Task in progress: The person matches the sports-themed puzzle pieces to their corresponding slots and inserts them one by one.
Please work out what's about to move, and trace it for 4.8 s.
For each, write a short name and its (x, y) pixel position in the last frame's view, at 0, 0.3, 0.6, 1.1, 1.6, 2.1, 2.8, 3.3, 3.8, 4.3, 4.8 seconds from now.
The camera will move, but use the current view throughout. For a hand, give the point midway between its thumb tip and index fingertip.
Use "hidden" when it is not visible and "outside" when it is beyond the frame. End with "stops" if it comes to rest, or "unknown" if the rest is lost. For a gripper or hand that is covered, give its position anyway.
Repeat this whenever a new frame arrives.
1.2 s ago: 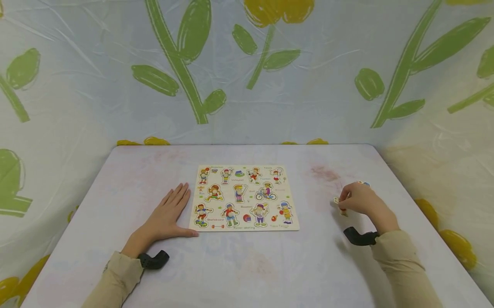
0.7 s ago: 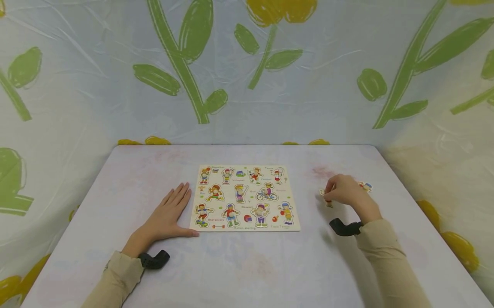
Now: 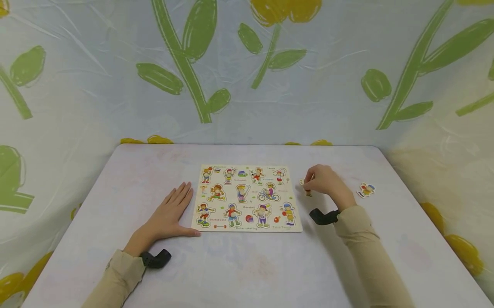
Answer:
tennis player puzzle piece: (308, 185) (297, 182) (288, 180) (281, 177) stops
right hand: (314, 186) (304, 183) (295, 181) (288, 178) (286, 176) (287, 177) (287, 176) (288, 173) (307, 169) (339, 173) (363, 180)

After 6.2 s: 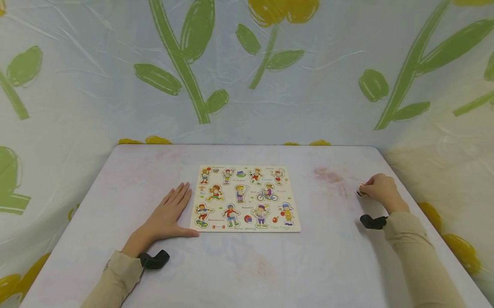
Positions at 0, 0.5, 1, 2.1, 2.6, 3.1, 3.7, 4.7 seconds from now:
table tennis player puzzle piece with blue cap: (364, 189) (364, 189) (361, 185) (342, 177) (332, 176) (323, 177) (307, 187) (288, 213)
right hand: (372, 190) (372, 189) (369, 186) (348, 177) (340, 176) (330, 177) (314, 187) (294, 211)

